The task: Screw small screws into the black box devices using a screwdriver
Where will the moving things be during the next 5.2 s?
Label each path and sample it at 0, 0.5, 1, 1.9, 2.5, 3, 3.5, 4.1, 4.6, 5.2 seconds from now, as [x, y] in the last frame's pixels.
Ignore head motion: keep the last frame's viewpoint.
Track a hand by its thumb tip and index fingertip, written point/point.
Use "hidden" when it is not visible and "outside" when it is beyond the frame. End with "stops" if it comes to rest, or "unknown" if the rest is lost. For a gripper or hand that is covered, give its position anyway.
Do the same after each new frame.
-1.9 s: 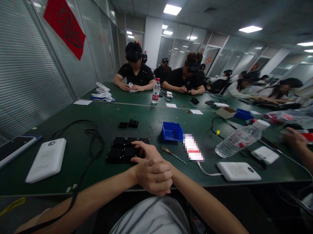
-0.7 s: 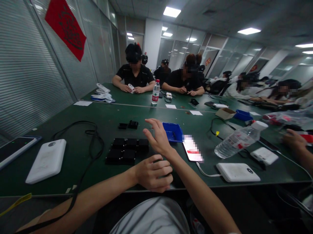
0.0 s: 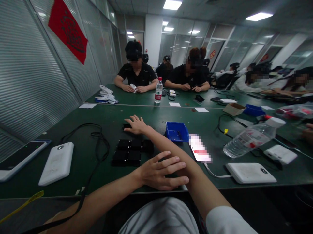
flat black base plate: [126, 127] [131, 125] [135, 113] [149, 157] [175, 167] stops
small black box casing: [136, 125] [136, 124] [145, 125] [152, 153] [164, 135] [168, 139] [170, 138] [170, 135] [171, 138] [167, 154]
left hand: [177, 186]/[185, 180] [175, 187]/[184, 179] [173, 182]/[184, 176] [176, 189]/[183, 185] [167, 161]/[173, 153] [165, 157]/[166, 140] [165, 158]/[165, 137] [166, 162]/[166, 139] [166, 159]/[167, 142] [166, 162]/[168, 143]
right hand: [124, 129]/[125, 120] [131, 127]/[132, 123] [135, 115]/[138, 117] [154, 156]/[151, 151] [167, 138]/[162, 133] [168, 148]/[169, 135] [172, 144]/[172, 131] [177, 131]/[172, 130] [177, 137]/[171, 130] [171, 160]/[165, 151]

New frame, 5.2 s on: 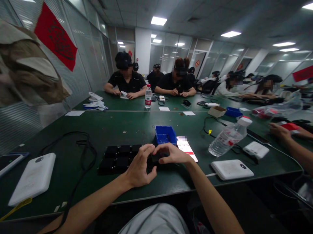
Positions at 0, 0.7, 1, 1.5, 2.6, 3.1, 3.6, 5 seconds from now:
small black box casing: [155, 157] [158, 157] [157, 159] [158, 160] [162, 160] hidden hidden [156, 165]
left hand: [154, 165]/[154, 146] [153, 166]/[158, 147] [153, 167]/[160, 147] [152, 168]/[161, 149] unknown
right hand: [159, 163]/[153, 155] [157, 165]/[152, 157] [160, 154]/[159, 151] [166, 157]/[160, 154] [169, 155]/[163, 158] [166, 138]/[157, 139] [164, 138]/[159, 136] [165, 141]/[159, 139]

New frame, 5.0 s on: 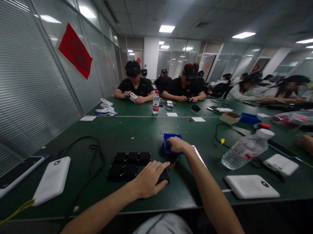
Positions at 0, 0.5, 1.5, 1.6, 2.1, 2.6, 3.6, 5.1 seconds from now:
left hand: [165, 181]/[169, 164] [165, 181]/[169, 164] [165, 181]/[169, 163] [165, 181]/[169, 163] [163, 174]/[168, 168] [164, 172]/[165, 173] [164, 173]/[165, 173] [164, 181]/[168, 158]
right hand: [173, 149]/[166, 147] [171, 150]/[167, 147] [170, 150]/[168, 146] [171, 149]/[171, 145] [168, 174]/[180, 172] [165, 174]/[173, 169] [166, 172]/[167, 172] [169, 173]/[168, 172]

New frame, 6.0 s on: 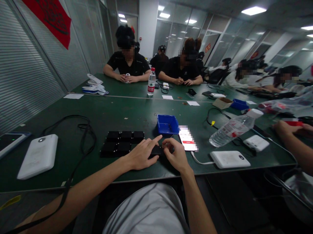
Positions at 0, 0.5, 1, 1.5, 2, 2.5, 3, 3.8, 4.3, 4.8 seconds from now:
small orange-handled screwdriver: hidden [164, 150] [164, 152] [174, 141] [165, 133] [166, 137] stops
left hand: [156, 156]/[163, 135] [160, 158]/[163, 147] [161, 160]/[161, 151] stops
right hand: [166, 147]/[162, 144] [168, 147]/[162, 146] [168, 154]/[161, 154] [175, 140]/[176, 136] [172, 127]/[165, 123] [173, 134]/[166, 128] [170, 136]/[163, 130] [171, 128]/[161, 128] [171, 132]/[164, 128] [169, 131]/[164, 128]

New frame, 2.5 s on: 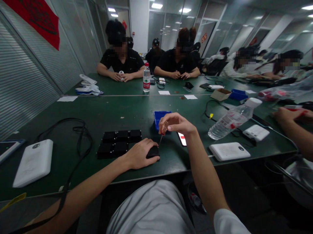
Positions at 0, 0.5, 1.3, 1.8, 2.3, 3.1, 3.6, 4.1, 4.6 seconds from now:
right hand: [168, 130]/[162, 124] [166, 132]/[159, 126] [166, 124]/[157, 125] [166, 128]/[160, 124] [165, 128]/[159, 125] [164, 125]/[155, 124] [166, 126]/[158, 124] [163, 127]/[158, 126] [166, 128]/[155, 122]

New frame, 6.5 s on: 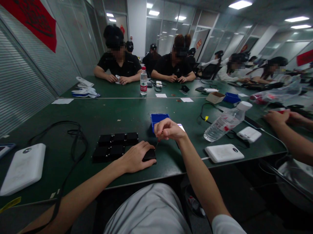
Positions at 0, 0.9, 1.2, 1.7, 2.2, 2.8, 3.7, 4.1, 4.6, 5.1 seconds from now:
right hand: [164, 132]/[159, 133] [162, 133]/[159, 129] [160, 132]/[160, 127] [160, 128]/[155, 129] [158, 125]/[153, 130] [161, 123]/[158, 133] [162, 123]/[160, 129] [160, 123]/[152, 132] [164, 120]/[155, 130] [159, 145]/[155, 139]

